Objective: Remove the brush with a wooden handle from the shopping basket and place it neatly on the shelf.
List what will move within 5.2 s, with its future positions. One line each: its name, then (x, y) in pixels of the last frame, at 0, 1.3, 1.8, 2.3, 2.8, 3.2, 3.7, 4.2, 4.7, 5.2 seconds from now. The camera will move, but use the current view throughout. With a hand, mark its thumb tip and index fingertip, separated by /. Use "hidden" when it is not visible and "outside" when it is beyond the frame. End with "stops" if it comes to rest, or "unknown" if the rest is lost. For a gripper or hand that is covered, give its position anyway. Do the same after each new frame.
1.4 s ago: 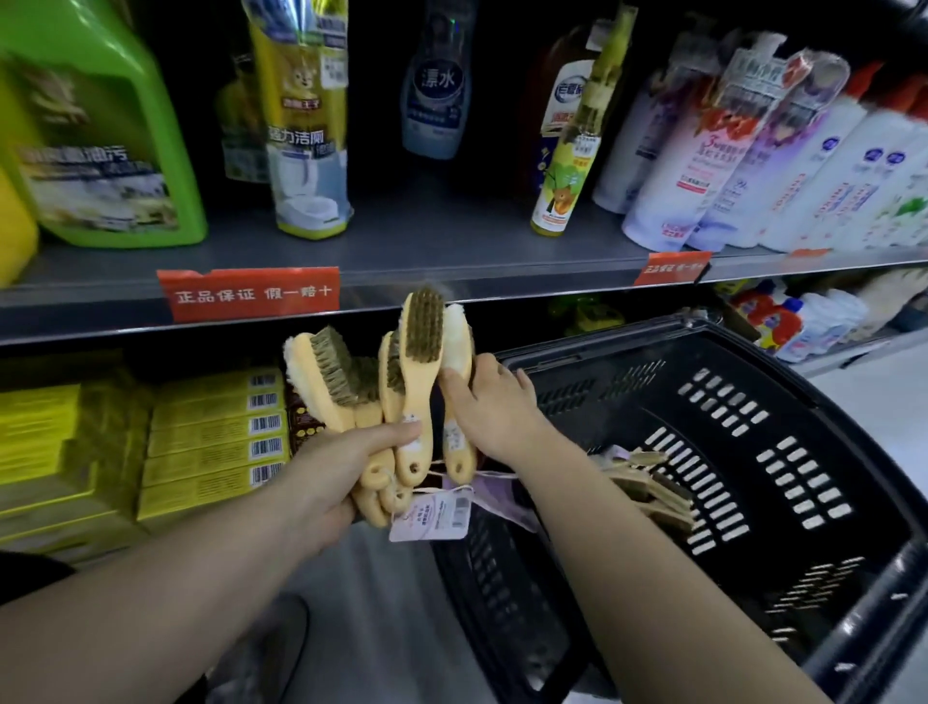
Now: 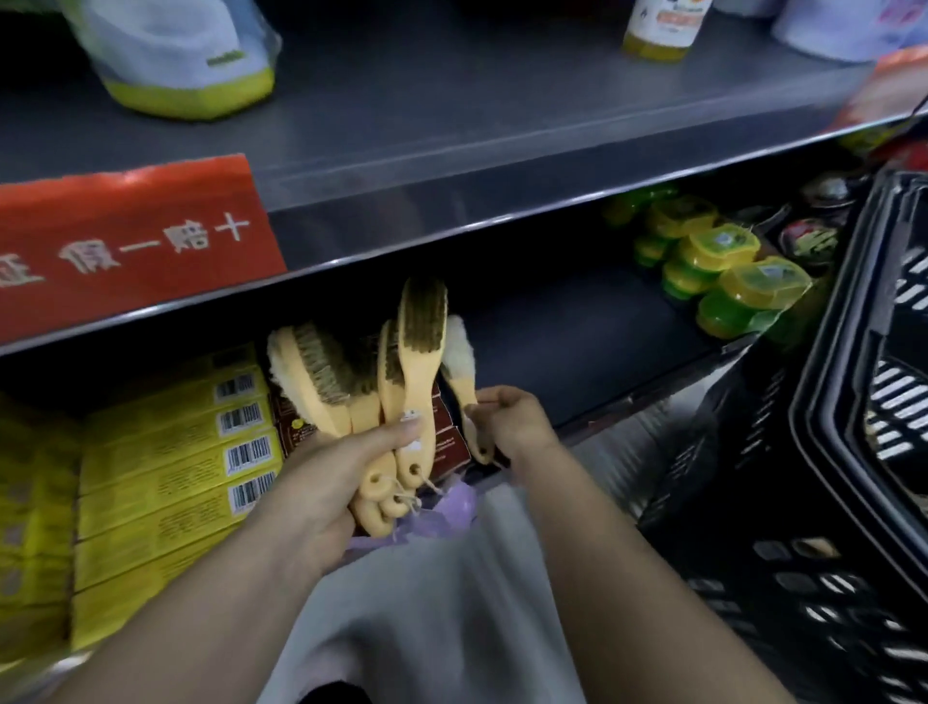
wooden brush with white fluffy head: (464, 385) (444, 376) stops
wooden brush with brown bristles: (390, 385) (479, 376) stops
wooden brush with brown bristles: (419, 377) (413, 391) (434, 385) (522, 368) (504, 374) stops
wooden brush with brown bristles: (365, 406) (380, 405) (399, 404) (422, 401) (449, 397) (475, 372) (530, 368) (532, 360) stops
wooden brush with brown bristles: (328, 406) (344, 417) (360, 408) (383, 398) (406, 400) (421, 396) (452, 407) (496, 375) (557, 360) (560, 353)
left hand: (429, 431)/(421, 428) (432, 427)/(423, 415) (452, 410)/(446, 402) (432, 400)/(455, 392) (457, 408)/(464, 397) (468, 386)/(474, 393) (478, 403)/(495, 407) (516, 385)/(522, 398) (524, 439)/(526, 420) (549, 419)/(561, 413)
right hand: (468, 411)/(469, 404) (497, 398)/(498, 397) (465, 401)/(454, 413) (535, 388)/(529, 392) (524, 396)/(528, 395) (495, 412)/(485, 420) (544, 395)/(544, 396) (516, 424)/(504, 416) (575, 380)/(572, 374) (597, 329)/(597, 310)

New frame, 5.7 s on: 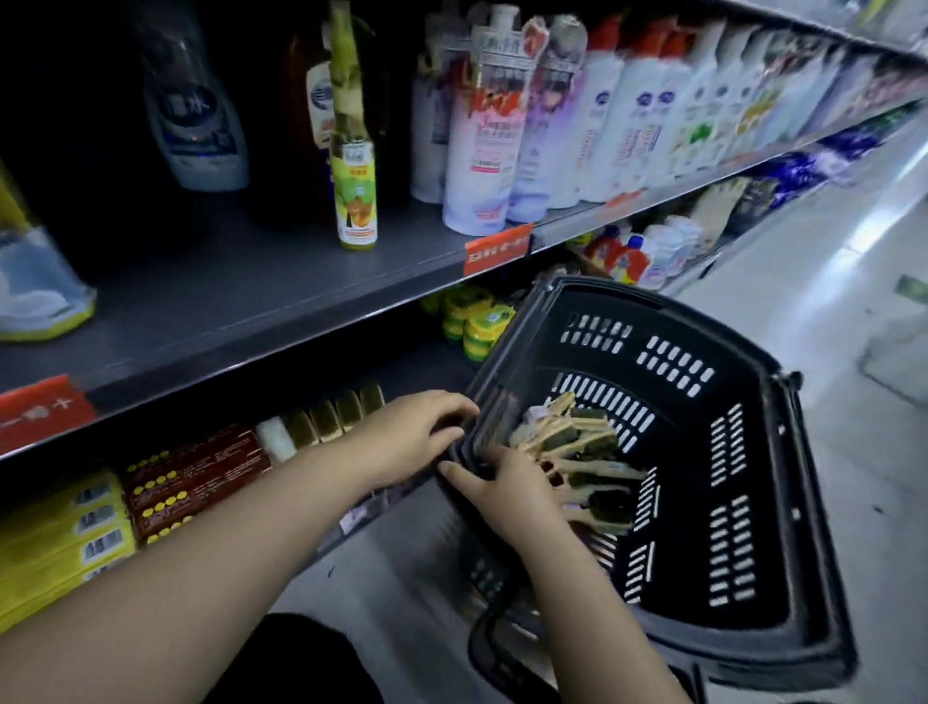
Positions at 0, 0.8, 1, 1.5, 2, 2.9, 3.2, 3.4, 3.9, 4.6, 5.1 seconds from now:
black plastic shopping basket: (652, 472) (734, 449) (736, 463) (725, 508) (674, 498) stops
wooden brush with black bristles: hidden hidden hidden hidden (613, 467) (611, 458) (587, 407) (582, 389) (570, 404) (570, 395) (563, 397)
wooden brush with brown bristles: hidden hidden hidden hidden hidden hidden hidden hidden (550, 508) (591, 414) (580, 411)
left hand: (463, 427)/(480, 406) (648, 468)/(661, 432) (615, 448)/(648, 420) (629, 454)/(610, 466) (615, 466)/(619, 468) (584, 428)/(583, 424) (584, 410)/(601, 430) (570, 399)/(588, 407) (561, 412)/(580, 406) (596, 410)/(584, 406) (584, 428)/(581, 402)
right hand: (438, 463)/(461, 464) (660, 519)/(653, 515) (598, 497)/(602, 424) (665, 516)/(645, 522) (585, 566)/(580, 543) (615, 423)/(593, 399) (602, 384)/(585, 358) (553, 449)/(545, 457) (545, 502)/(550, 492) (603, 393)/(581, 375) (603, 374)/(577, 376)

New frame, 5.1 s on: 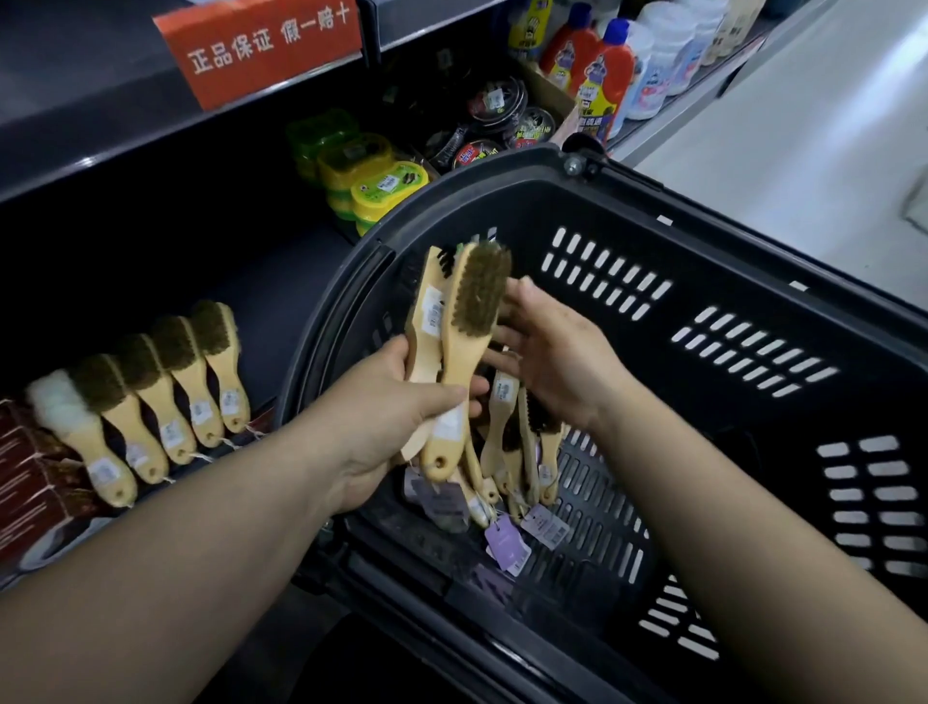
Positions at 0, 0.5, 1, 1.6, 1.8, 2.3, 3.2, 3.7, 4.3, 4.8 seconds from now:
wooden brush with black bristles: (425, 341) (425, 351) (433, 353) (424, 354) (425, 355) (432, 351) (440, 347) (445, 336) (468, 335) (441, 333)
wooden brush with brown bristles: (464, 356) (460, 359) (470, 360) (460, 355) (461, 349) (468, 343) (478, 348) (484, 344) (509, 337) (483, 308)
wooden brush with black bristles: (502, 414) (499, 391) (530, 366) (500, 371) (502, 361) (512, 353) (527, 363) (533, 360) (559, 358) (574, 332)
wooden brush with black bristles: hidden hidden hidden (524, 419) (525, 421) (574, 383) (554, 388) (558, 383) (583, 385) (630, 344)
wooden brush with brown bristles: hidden hidden hidden hidden hidden hidden hidden (560, 445) (557, 443) (677, 407)
left hand: (469, 387)/(468, 340) (465, 381)/(472, 377) (493, 368)/(486, 379) (491, 424)/(478, 387) (491, 416)/(488, 399) (506, 415)/(505, 394) (512, 462)/(504, 401) (514, 452)/(500, 391) (534, 446)/(521, 385) (552, 474)/(557, 395)
right hand: (511, 285)/(474, 288) (481, 413)/(500, 398) (513, 390)/(491, 370) (514, 453)/(519, 461) (520, 455)/(523, 464) (554, 418)/(529, 391) (537, 440)/(517, 412) (567, 410)/(564, 411) (536, 484)/(534, 480) (637, 363)/(600, 362)

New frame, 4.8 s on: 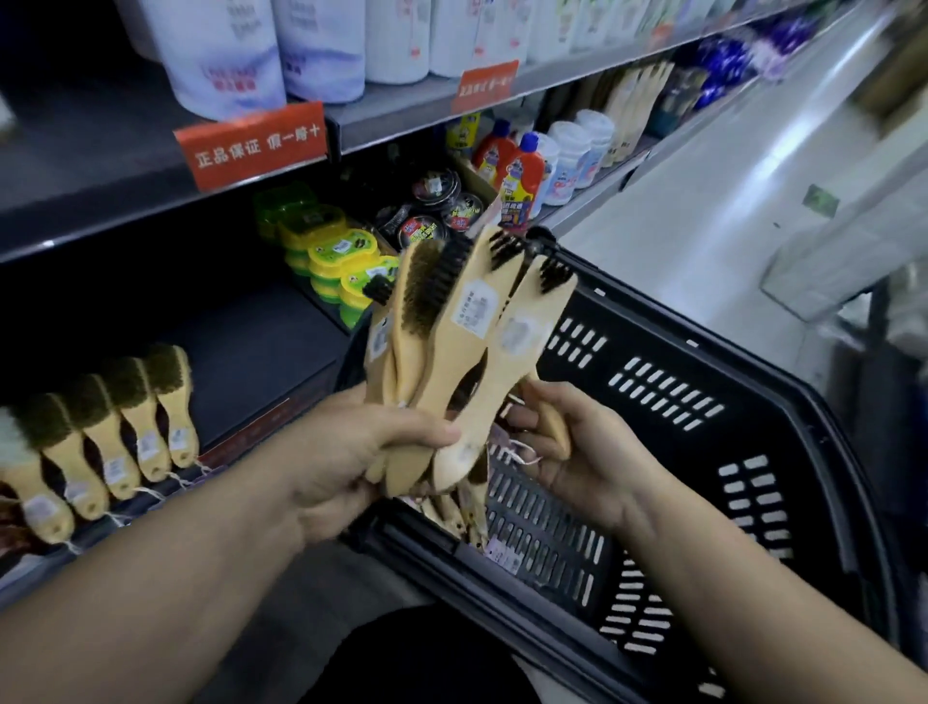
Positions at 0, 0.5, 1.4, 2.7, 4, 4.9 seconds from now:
wooden brush with black bristles: (380, 356) outside outside (5, 444) (58, 420) (83, 403)
wooden brush with brown bristles: (410, 341) outside outside (56, 416) (123, 410) (142, 389)
wooden brush with black bristles: (457, 348) (41, 404) outside (118, 411) (273, 339) (264, 342)
wooden brush with black bristles: (508, 366) (127, 408) (31, 399) (241, 353) (227, 356) (227, 356)
wooden brush with brown bristles: (548, 414) (212, 397) (199, 363) (194, 381) stops
left hand: (454, 451)/(464, 405) (42, 576)/(105, 457) (47, 446)/(36, 436) (116, 437)/(115, 421) (139, 432)/(151, 421) (155, 401)/(147, 401)
right hand: (524, 386)/(501, 387) (234, 404)/(170, 419) (210, 400)/(200, 399) (249, 381)/(246, 380) (270, 371)/(273, 349) (139, 423)/(148, 425)

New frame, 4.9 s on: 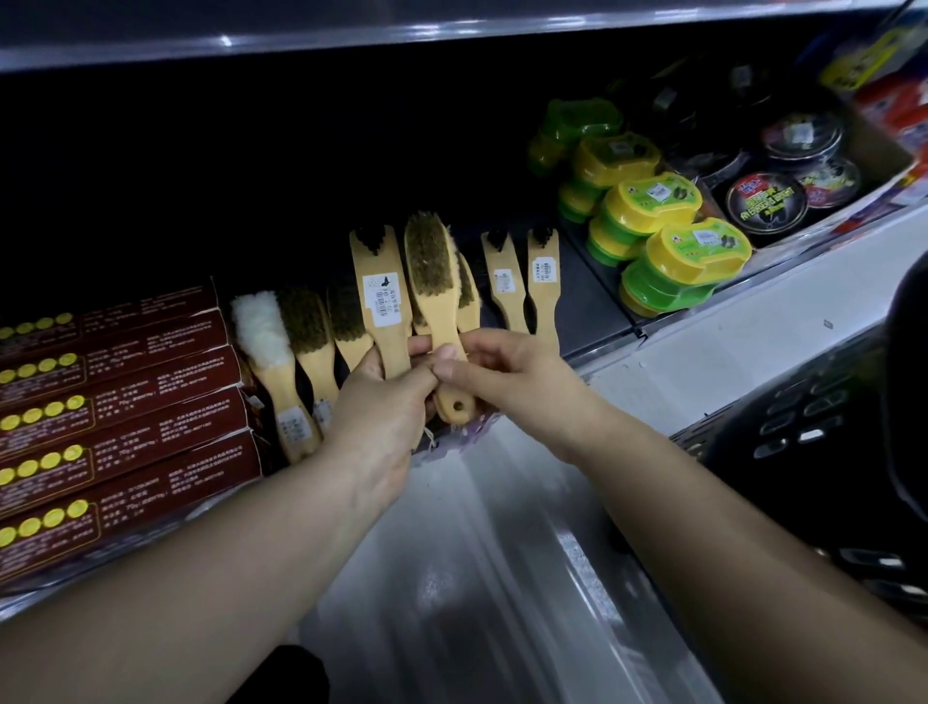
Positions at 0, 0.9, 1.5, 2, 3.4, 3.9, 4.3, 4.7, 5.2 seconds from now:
wooden brush with black bristles: (387, 319) (405, 354) (304, 340) (278, 358) (284, 355) (307, 316) stops
wooden brush with brown bristles: (441, 319) (578, 293) (583, 278) stops
left hand: (448, 339)/(437, 335) (427, 380)/(454, 364) (340, 384)/(339, 371) (293, 407)/(286, 356) (265, 405)/(256, 375) (335, 379)/(337, 346) outside outside (896, 566)/(849, 510)
right hand: (435, 365)/(430, 367) (591, 320)/(592, 312) (336, 411)/(327, 413) (299, 430)/(288, 386) (277, 400)/(288, 368) (374, 373)/(379, 335) outside (907, 505)/(900, 497) (648, 530)/(646, 531)

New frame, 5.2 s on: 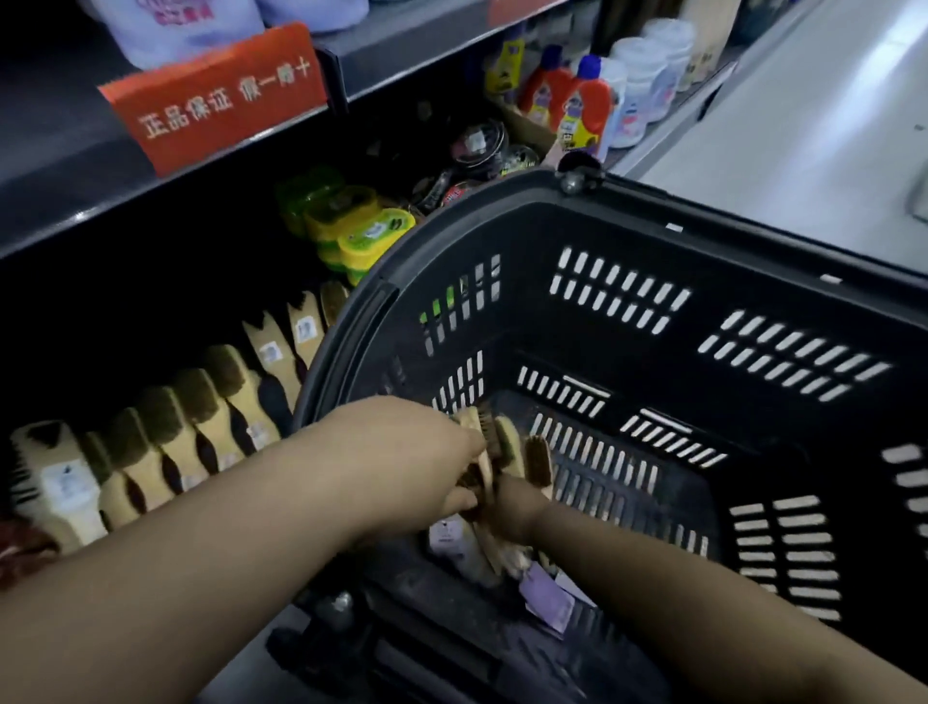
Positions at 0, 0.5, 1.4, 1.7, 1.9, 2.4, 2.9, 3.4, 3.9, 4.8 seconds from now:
wooden brush with brown bristles: (481, 464) (476, 385) (463, 345) (465, 339) (456, 327) (451, 325) (452, 326) (447, 320) (447, 305) (430, 283)
wooden brush with brown bristles: (539, 479) (535, 492) (531, 506) (533, 446) (547, 347) (510, 320) (495, 338) (478, 341) (484, 322) (467, 299)
wooden brush with brown bristles: hidden hidden hidden hidden hidden (500, 484) (500, 484) (494, 489) (550, 404) (588, 362)
left hand: (487, 487)/(477, 454) (494, 385)/(488, 398) (473, 361)/(491, 372) (470, 376)/(492, 368) (463, 343)/(487, 352) (479, 293)/(512, 338) (495, 377)/(485, 360) (487, 366)/(478, 355) (485, 340)/(486, 330) (464, 302)/(481, 303)
right hand: (469, 507)/(479, 505) (449, 453)/(440, 421) (518, 499)/(522, 509) (532, 442)/(519, 439) (535, 366)/(515, 339) (481, 319)/(454, 336) (516, 362)/(496, 364) (483, 469)/(487, 470) (528, 401)/(520, 408) (586, 366)/(554, 352)

